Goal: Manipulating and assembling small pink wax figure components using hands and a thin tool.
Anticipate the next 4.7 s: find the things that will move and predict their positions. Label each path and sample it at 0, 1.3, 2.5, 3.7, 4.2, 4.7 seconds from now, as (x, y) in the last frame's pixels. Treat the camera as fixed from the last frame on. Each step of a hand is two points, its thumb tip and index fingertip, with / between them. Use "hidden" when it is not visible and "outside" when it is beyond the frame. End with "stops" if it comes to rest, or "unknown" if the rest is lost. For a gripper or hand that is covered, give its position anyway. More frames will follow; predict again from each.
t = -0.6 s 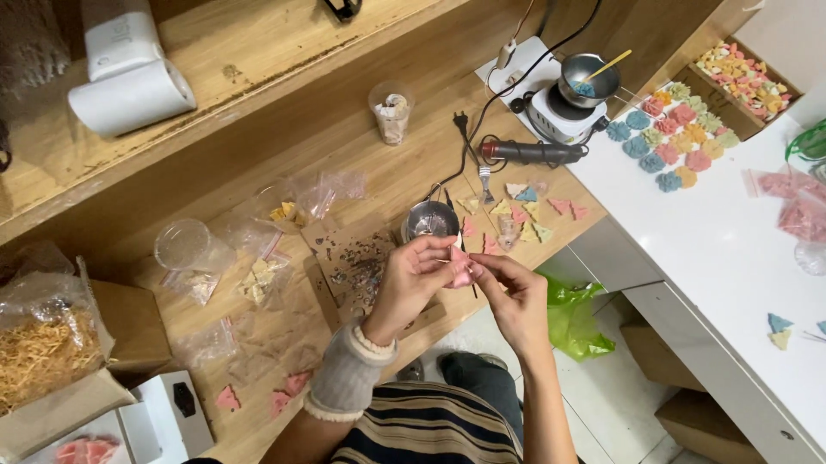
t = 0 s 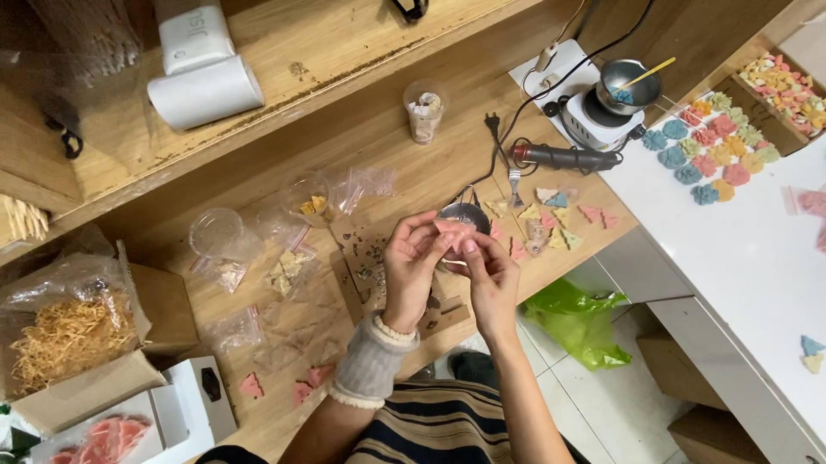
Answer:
pink wax tree figure: (454, 233) (461, 241) (459, 189) (458, 203) (463, 193) (459, 213)
left hand: (448, 236)/(436, 213) (464, 247)/(462, 226) (454, 190)/(460, 173) (445, 196)/(450, 184) (450, 196)/(453, 180) (466, 224)/(470, 193)
right hand: (470, 243)/(461, 234) (475, 236)/(470, 239) (477, 193)/(470, 191) (475, 206)/(469, 202) (472, 200)/(475, 194) (471, 205)/(473, 208)

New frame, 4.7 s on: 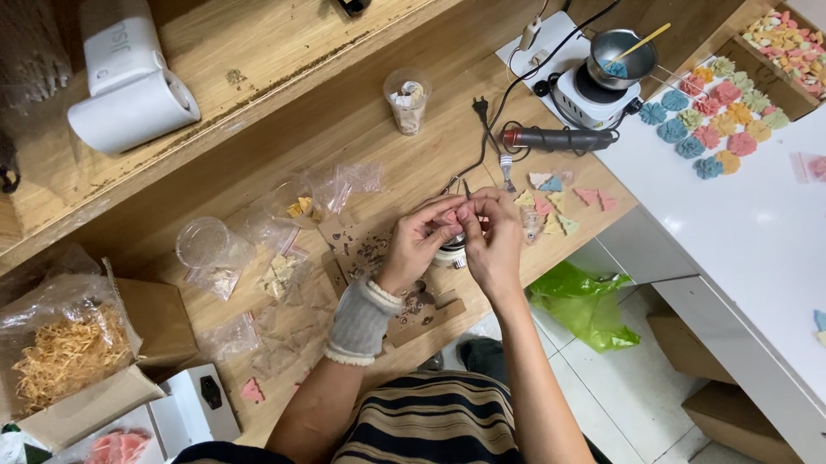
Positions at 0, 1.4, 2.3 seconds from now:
pink wax tree figure: (450, 218) (450, 213) (420, 210)
left hand: (458, 229)/(461, 197) (437, 197)/(448, 220) (409, 186)/(431, 201)
right hand: (462, 209)/(465, 213) (457, 228)/(453, 241) (463, 218)/(455, 228)

